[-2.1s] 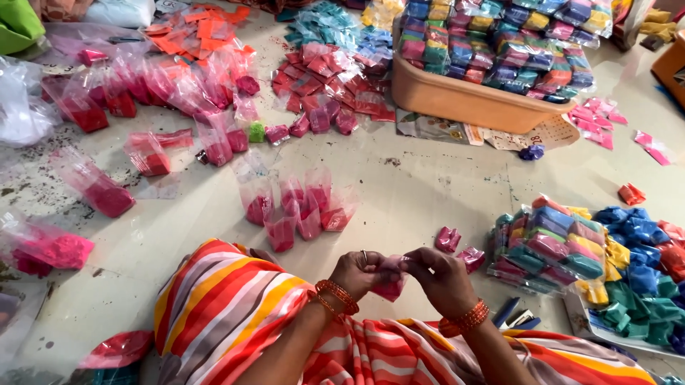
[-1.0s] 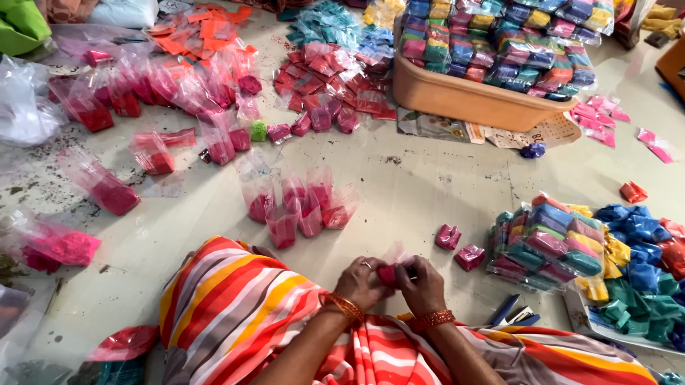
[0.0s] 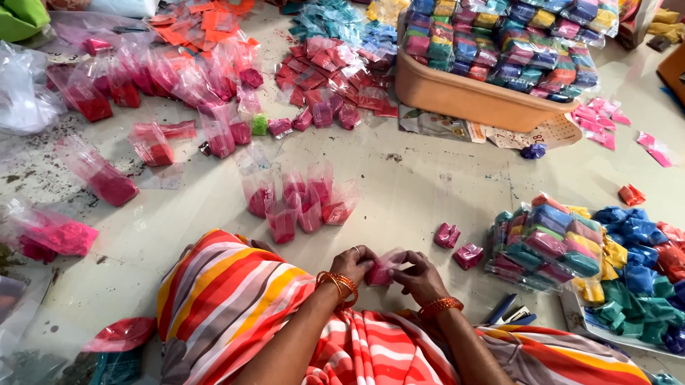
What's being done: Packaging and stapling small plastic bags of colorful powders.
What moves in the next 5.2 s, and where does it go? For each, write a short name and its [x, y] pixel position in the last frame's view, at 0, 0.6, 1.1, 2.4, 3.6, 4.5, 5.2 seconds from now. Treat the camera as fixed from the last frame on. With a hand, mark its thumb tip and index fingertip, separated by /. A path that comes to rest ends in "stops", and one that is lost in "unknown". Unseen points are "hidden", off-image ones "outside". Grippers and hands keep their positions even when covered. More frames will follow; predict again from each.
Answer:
left hand: [372, 263]/[376, 261] [391, 270]/[381, 253] [388, 267]/[384, 265] [373, 261]/[375, 257] [371, 265]/[375, 259] [381, 264]/[380, 263] [375, 246]/[384, 260]
right hand: [390, 271]/[394, 262] [410, 253]/[401, 259] [412, 251]/[404, 257] [394, 265]/[395, 261] [392, 267]/[394, 260] [390, 267]/[391, 265] [402, 262]/[396, 258]

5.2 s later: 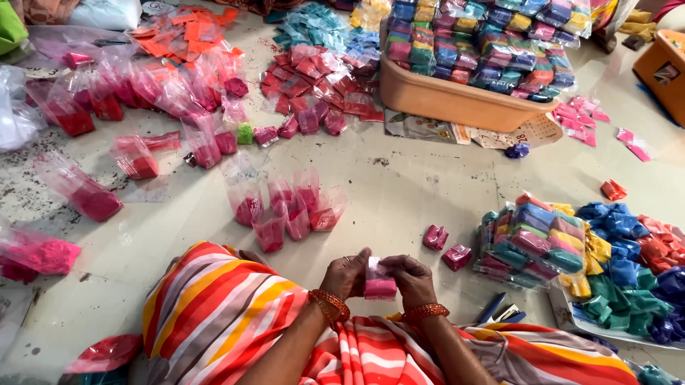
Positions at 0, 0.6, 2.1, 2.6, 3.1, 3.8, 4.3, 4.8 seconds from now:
blue stapler: [500, 311] [500, 311] [500, 311] [500, 311] [500, 311] [402, 276] [387, 280] [383, 281]
left hand: [365, 252]/[375, 265] [373, 267]/[373, 263] [369, 267]/[373, 262] [374, 276]/[374, 266] [368, 280]/[370, 275] stops
right hand: [392, 266]/[386, 263] [385, 271]/[382, 254] [393, 272]/[392, 268] [389, 279]/[388, 269] [394, 281]/[394, 275] [398, 283]/[414, 266] [385, 295]/[388, 265] [379, 294]/[384, 278]

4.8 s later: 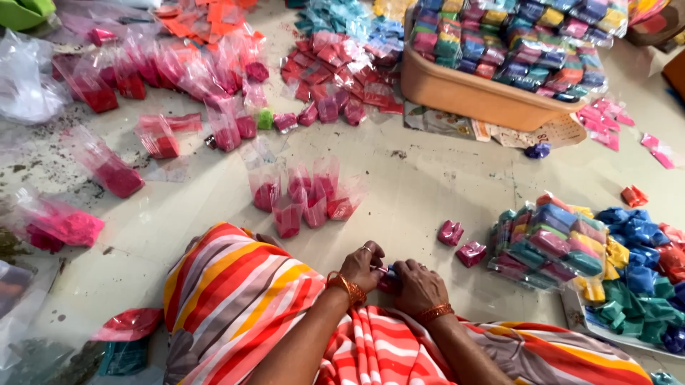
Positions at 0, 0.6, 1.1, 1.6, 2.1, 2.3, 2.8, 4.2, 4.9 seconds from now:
small bag of magenta powder: [385, 278] [450, 227] stops
blue stapler: [394, 272] [436, 263] [463, 258] stops
small bag of magenta powder: [315, 211] [315, 211] [315, 211] [315, 211] [315, 211] [315, 211] [357, 199] [396, 239] [411, 246]
left hand: [381, 270]/[379, 254] [414, 334]/[408, 325] [417, 309]/[405, 314] [406, 311]/[406, 308] [378, 302]/[379, 294] [345, 307]/[348, 297] [369, 291]/[370, 281] [392, 214]/[402, 211] [402, 225]/[406, 225]
right hand: [390, 284]/[396, 268] [424, 275]/[437, 242] unknown

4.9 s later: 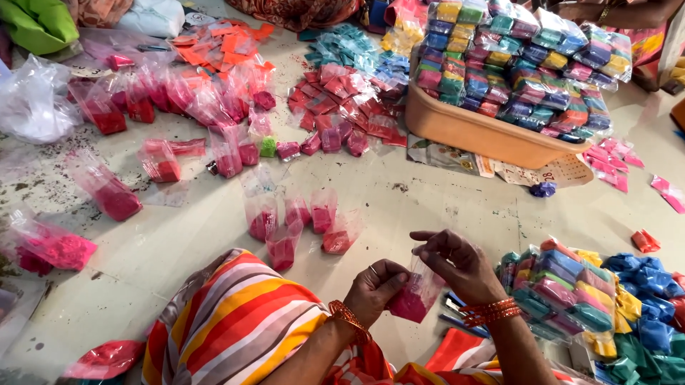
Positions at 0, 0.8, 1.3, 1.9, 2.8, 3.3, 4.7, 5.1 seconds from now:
small bag of magenta powder: [411, 302] [405, 303] [394, 284] [385, 288] [399, 284] [399, 281] [396, 284] [396, 286]
left hand: [402, 276]/[406, 276] [406, 281]/[413, 281] [386, 264]/[393, 261] [393, 272]/[396, 271] [387, 258]/[391, 261] [392, 274]/[392, 264] [390, 287]/[390, 275] [390, 287]/[390, 275]
right hand: [425, 255]/[424, 254] [413, 258]/[417, 257] [423, 263]/[424, 261] [414, 273]/[411, 260] [412, 275]/[412, 274] [414, 271]/[412, 266] [402, 288]/[404, 284] [405, 286]/[408, 283]

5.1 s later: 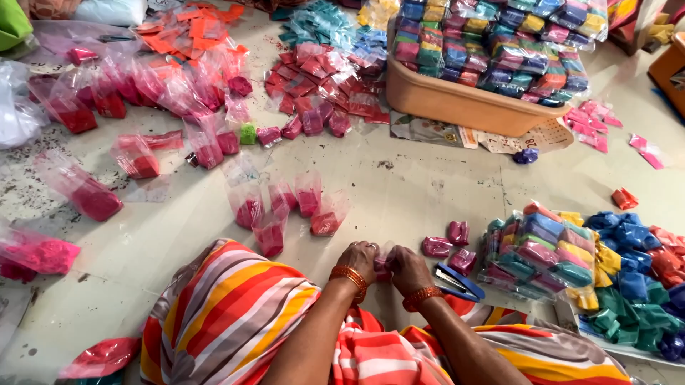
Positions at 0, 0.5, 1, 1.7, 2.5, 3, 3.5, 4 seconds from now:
left hand: [376, 265]/[375, 254] [374, 266]/[371, 257] [374, 265]/[371, 257] [377, 243]/[377, 240] [378, 249]/[378, 248] stops
right hand: [390, 263]/[392, 260] [387, 269]/[387, 263] [387, 264]/[389, 260] [395, 246]/[393, 238] [400, 244]/[390, 235] [395, 248]/[393, 242] stops

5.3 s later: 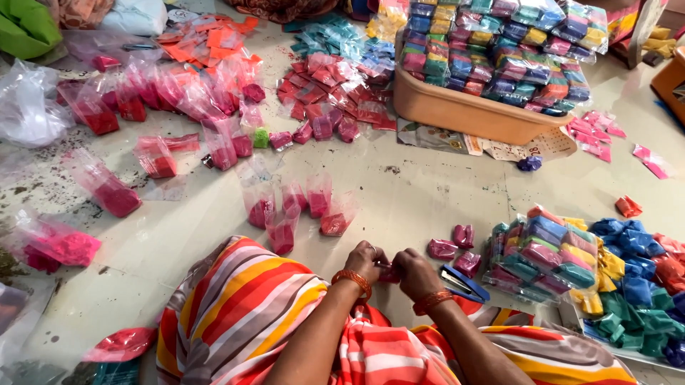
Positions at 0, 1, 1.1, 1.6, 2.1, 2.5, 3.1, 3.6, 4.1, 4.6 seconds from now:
blue stapler: [462, 284] [442, 276] [433, 276] [395, 273] [391, 271] [402, 269] [417, 266] [401, 308] stops
small bag of magenta powder: [387, 273] [388, 277] [388, 278] [383, 283] [380, 268] [450, 235] [439, 241] stops
small bag of red powder: [333, 222] [333, 222] [333, 222] [333, 222] [333, 222] [337, 218] [335, 216] [383, 265] stops
left hand: [385, 270]/[384, 261] [380, 271]/[384, 266] [380, 272]/[384, 267] [380, 278]/[384, 272] [378, 275]/[381, 259] [336, 227]/[330, 210] [331, 221]/[334, 208] [362, 253]/[374, 236] [357, 255]/[356, 241] [363, 257]/[362, 245]
right hand: [397, 269]/[396, 266] [447, 287]/[454, 258] [434, 287]/[445, 259] [389, 285]/[394, 263] [386, 279]/[397, 269] [440, 249]/[466, 232] [407, 279]/[413, 259] [413, 259]/[410, 255] [397, 265]/[410, 266] [403, 256]/[407, 257]

